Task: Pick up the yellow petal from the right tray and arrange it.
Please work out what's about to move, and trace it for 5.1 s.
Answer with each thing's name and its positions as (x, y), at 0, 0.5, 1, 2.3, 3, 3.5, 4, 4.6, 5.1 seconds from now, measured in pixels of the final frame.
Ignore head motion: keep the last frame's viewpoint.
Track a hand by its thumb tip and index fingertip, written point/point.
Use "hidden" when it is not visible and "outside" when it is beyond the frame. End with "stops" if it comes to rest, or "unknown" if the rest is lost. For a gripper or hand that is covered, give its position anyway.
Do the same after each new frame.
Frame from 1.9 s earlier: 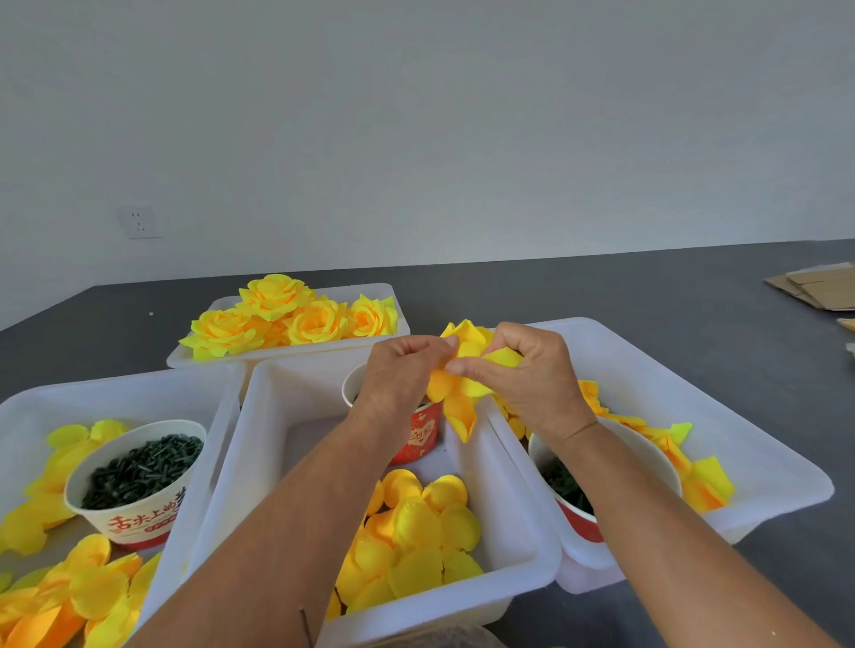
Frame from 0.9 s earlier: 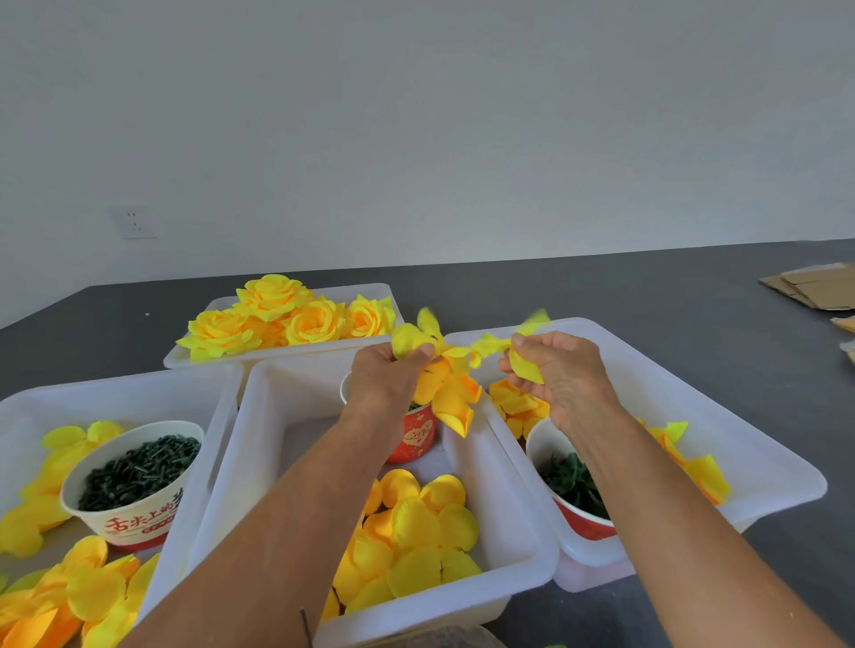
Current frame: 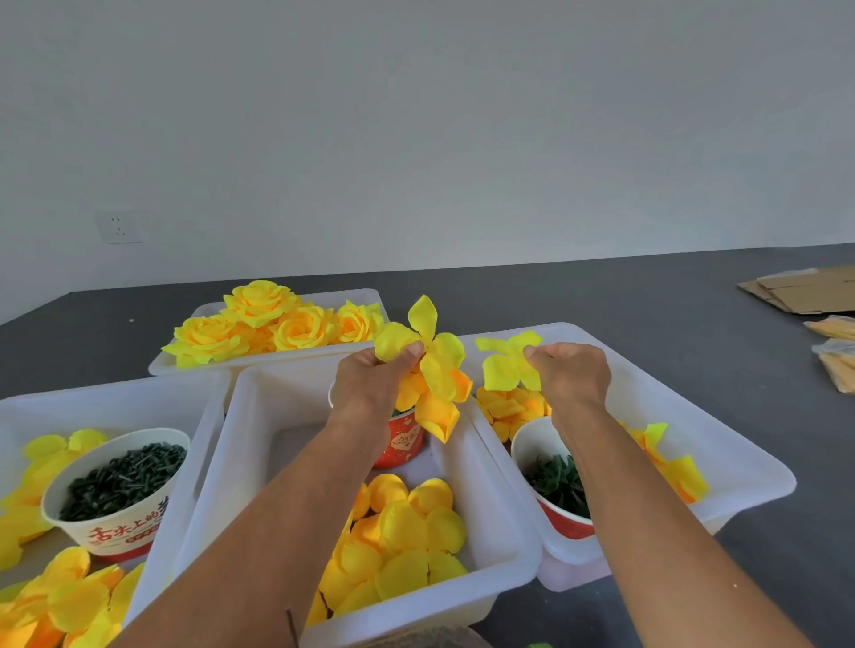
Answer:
small yellow fabric petal layer: (510, 361) (514, 404) hidden hidden hidden hidden hidden hidden hidden
rounded yellow fabric petal layer: (423, 347) (451, 356) (511, 338) (503, 413) (503, 413) (503, 413) (503, 413) hidden hidden
orange-yellow fabric petal layers: (434, 397) (447, 411) (452, 394) (444, 373) (470, 352) (483, 358) (500, 352) (502, 413) (502, 413)
pointed yellow fabric petal layer: hidden hidden hidden hidden (431, 337) (388, 352) (421, 358) (452, 368) (436, 377)
left hand: (421, 336)/(417, 346) (442, 350)/(444, 356) (453, 370)/(456, 363) (434, 358)/(434, 349) (440, 345)/(429, 353) (364, 338)/(363, 345) (403, 351)/(400, 328) (457, 360)/(432, 345) (435, 353)/(430, 355)
right hand: (527, 346)/(529, 352) (520, 344)/(533, 345) (520, 322)/(523, 319) (448, 367)/(460, 374) (468, 341)/(464, 349) (478, 348)/(505, 357) (510, 344)/(514, 342) (451, 359)/(462, 368) (451, 366)/(455, 365)

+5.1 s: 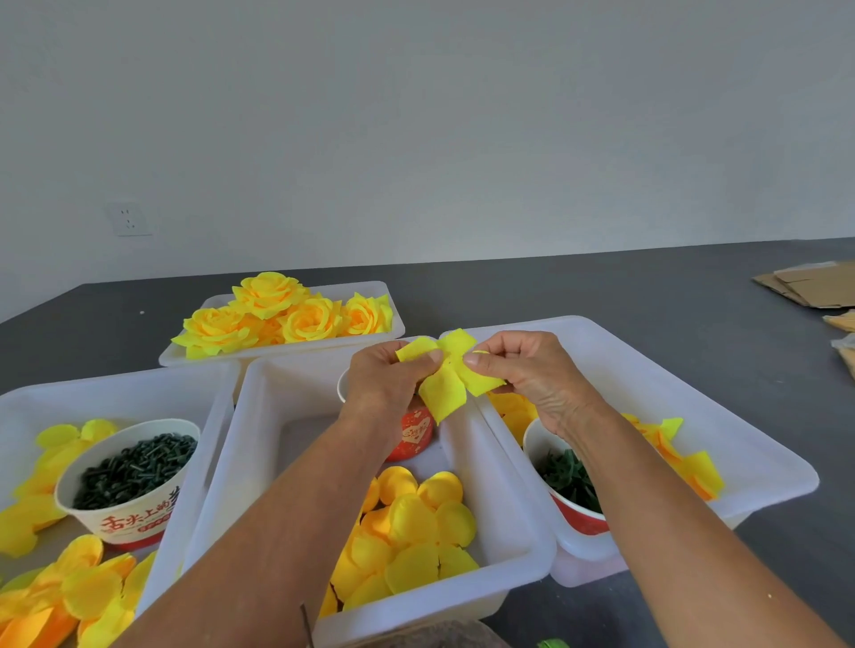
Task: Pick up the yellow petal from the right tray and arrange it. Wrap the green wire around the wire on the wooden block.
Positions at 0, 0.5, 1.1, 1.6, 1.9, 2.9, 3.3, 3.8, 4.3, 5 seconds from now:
pointed yellow fabric petal layer: (449, 369) (491, 331) (529, 402) stops
small green plastic stem tube: hidden hidden hidden hidden hidden hidden (180, 423) (271, 528) (321, 525) (299, 607)
left hand: (446, 345)/(440, 347) (437, 335)/(439, 357) (406, 319)/(419, 337) (342, 300)/(352, 324) (168, 392)/(186, 399) (160, 421)/(173, 424) (191, 428)/(175, 440) (277, 585)/(274, 548) (274, 585)/(287, 569) (336, 624)/(328, 636)
right hand: (462, 359)/(466, 358) (504, 331)/(513, 340) (540, 344)/(540, 348) (383, 331)/(381, 344) (291, 425)/(289, 435) (316, 445)/(311, 452) (277, 391)/(277, 391) (299, 513)/(275, 519) (344, 519)/(312, 514) (310, 633)/(292, 578)

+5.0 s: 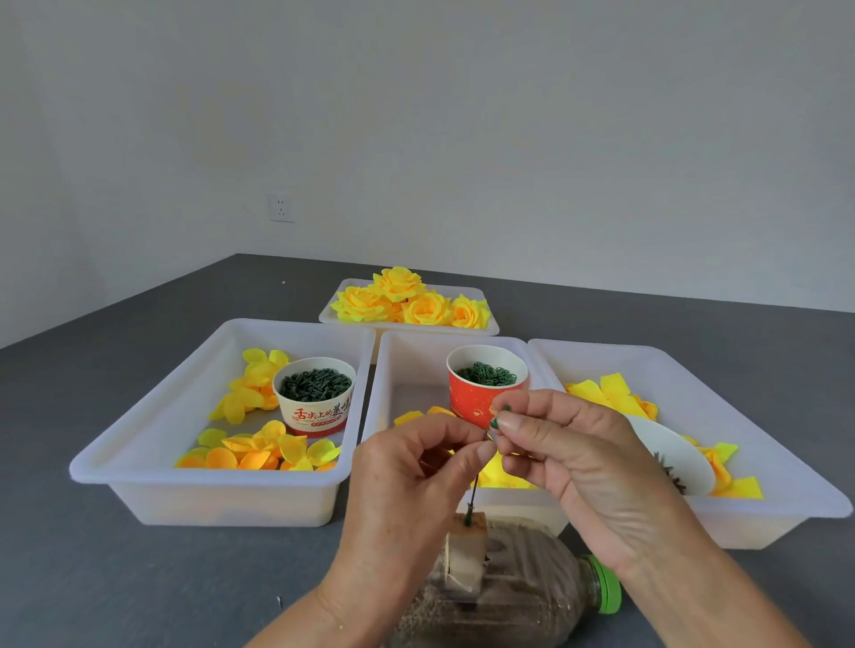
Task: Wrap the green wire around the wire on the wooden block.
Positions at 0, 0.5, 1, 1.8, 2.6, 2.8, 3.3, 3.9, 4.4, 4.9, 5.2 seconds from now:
small green plastic stem tube: (493, 426) (491, 421) (488, 420) (477, 471) (479, 465) (478, 463) (473, 494) (470, 504) (471, 497) stops
left hand: (501, 447)/(504, 443) (504, 447)/(507, 443) (497, 455)/(503, 453) (485, 484)/(486, 469) (486, 482)/(483, 469) (484, 483)/(484, 470) (458, 488)/(466, 476) (447, 507)/(454, 495) (434, 490)/(440, 485) (442, 503)/(449, 494) (446, 500)/(452, 491)
right hand: (502, 433)/(486, 417) (492, 434)/(476, 416) (475, 439)/(471, 417) (465, 484)/(468, 453) (465, 482)/(465, 458) (462, 483)/(463, 459) (463, 497)/(465, 488) (460, 502)/(468, 518) (461, 499)/(465, 503) (461, 502)/(466, 514) (463, 502)/(466, 514)

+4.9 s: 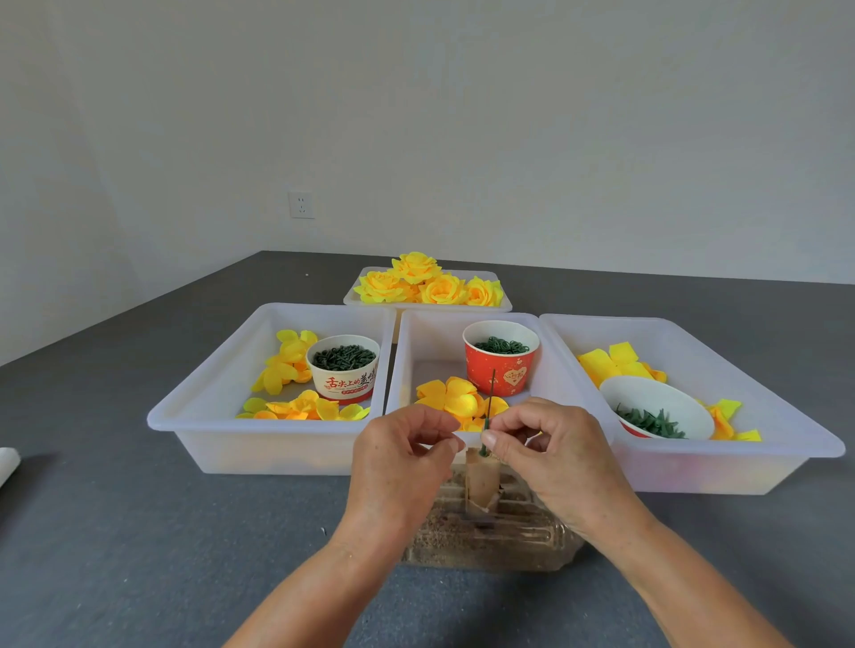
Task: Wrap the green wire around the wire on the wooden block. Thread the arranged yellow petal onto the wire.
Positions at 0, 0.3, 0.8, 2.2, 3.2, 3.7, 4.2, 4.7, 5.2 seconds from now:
cupped lemon-yellow fabric petal layer: (339, 412) (339, 412) (339, 412) (339, 412) (341, 404) (343, 358) (421, 326) (454, 325) (484, 306)
left hand: (461, 436)/(466, 426) (465, 435)/(469, 424) (461, 429)/(463, 419) (302, 356)/(311, 361) (318, 387)/(323, 382) (314, 362)/(321, 352) (394, 330)/(389, 327) (436, 322)/(429, 320) (444, 295)/(452, 318)
right hand: (477, 436)/(482, 441) (479, 436)/(481, 442) (481, 433)/(485, 438) (475, 384)/(472, 383) (464, 393)/(466, 397) (464, 394)/(466, 396) (480, 328)/(470, 341) (483, 329)/(485, 289) (490, 316)/(487, 316)

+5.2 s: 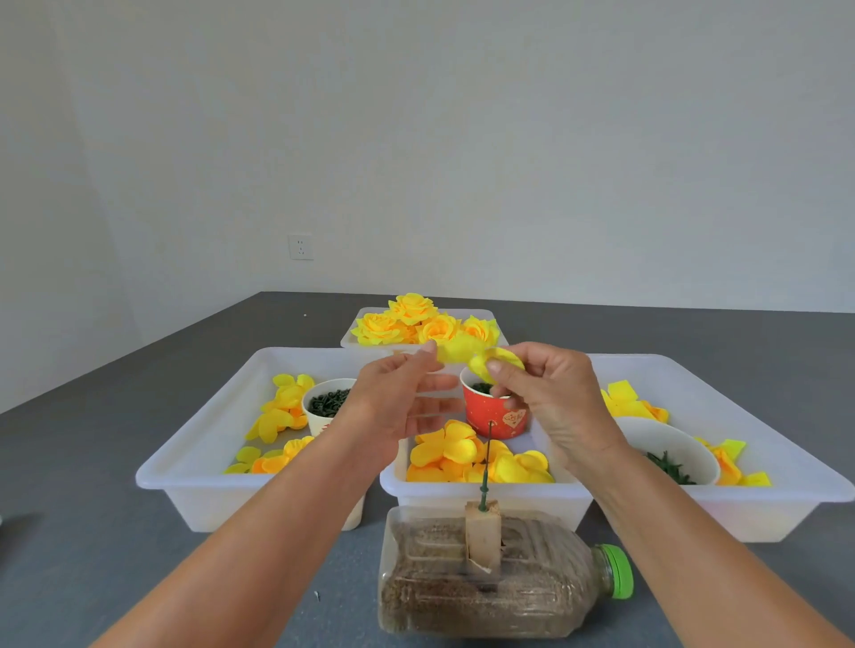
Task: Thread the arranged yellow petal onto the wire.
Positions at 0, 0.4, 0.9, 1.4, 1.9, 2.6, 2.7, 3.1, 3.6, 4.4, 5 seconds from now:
cupped lemon-yellow fabric petal layer: (478, 355) (490, 339) (476, 344) (495, 359) (495, 369) (485, 409) (486, 409) (491, 409) (489, 413) (489, 430) (489, 477)
left hand: (439, 344)/(447, 367) (470, 341)/(462, 343) (457, 338)/(450, 334) (450, 332)/(461, 329) (480, 368)/(477, 364) (466, 402)/(469, 398) (468, 402)/(471, 400) (475, 407)/(479, 403) (476, 413)/(480, 408) (460, 423)/(473, 415) (455, 465)/(475, 465)
right hand: (485, 363)/(482, 364) (501, 345)/(502, 338) (515, 366)/(505, 309) (498, 368)/(494, 365) (492, 367)/(485, 364) (485, 419)/(470, 406) (491, 418)/(472, 408) (495, 432)/(483, 422) (488, 430)/(491, 425) (495, 433)/(492, 428) (503, 469)/(488, 469)

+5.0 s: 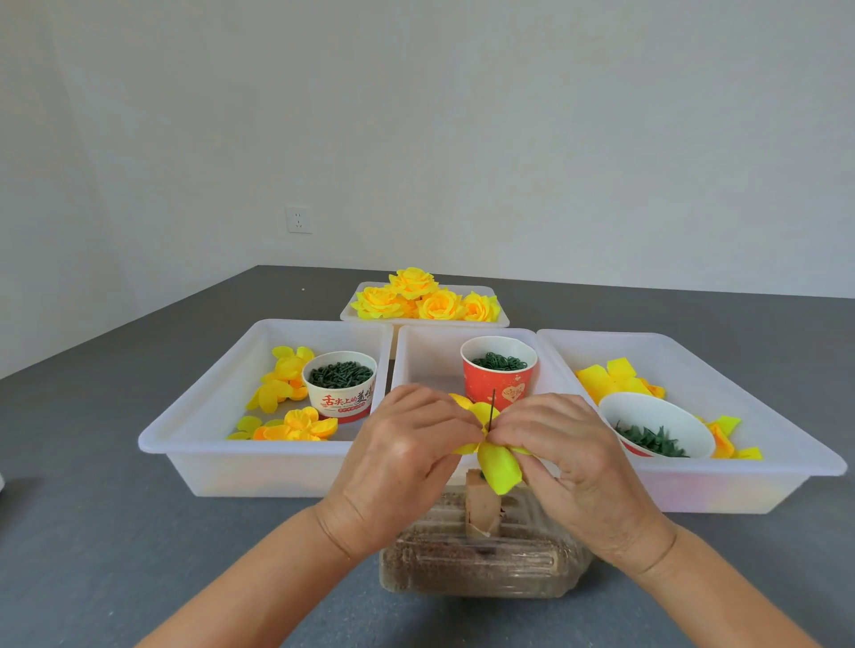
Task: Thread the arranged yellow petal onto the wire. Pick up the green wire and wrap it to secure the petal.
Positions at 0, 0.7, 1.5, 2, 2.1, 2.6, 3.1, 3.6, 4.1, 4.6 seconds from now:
cupped lemon-yellow fabric petal layer: (490, 446) (491, 458) (491, 473) (487, 482) stops
left hand: (457, 434)/(477, 434) (474, 439)/(472, 450) (499, 455)/(495, 452) (493, 457)/(492, 458) (487, 452)/(490, 452) (471, 350)/(471, 374) (459, 351)/(460, 377) (460, 354)/(461, 379) (458, 347)/(463, 344) (463, 346)/(479, 344)
right hand: (505, 438)/(490, 437) (501, 448)/(492, 453) (503, 454)/(499, 456) (498, 442)/(500, 445) (506, 410)/(505, 412) (506, 352)/(503, 352) (496, 366)/(494, 364) (490, 354)/(492, 351) (487, 351)/(485, 346) (479, 358)/(475, 355)

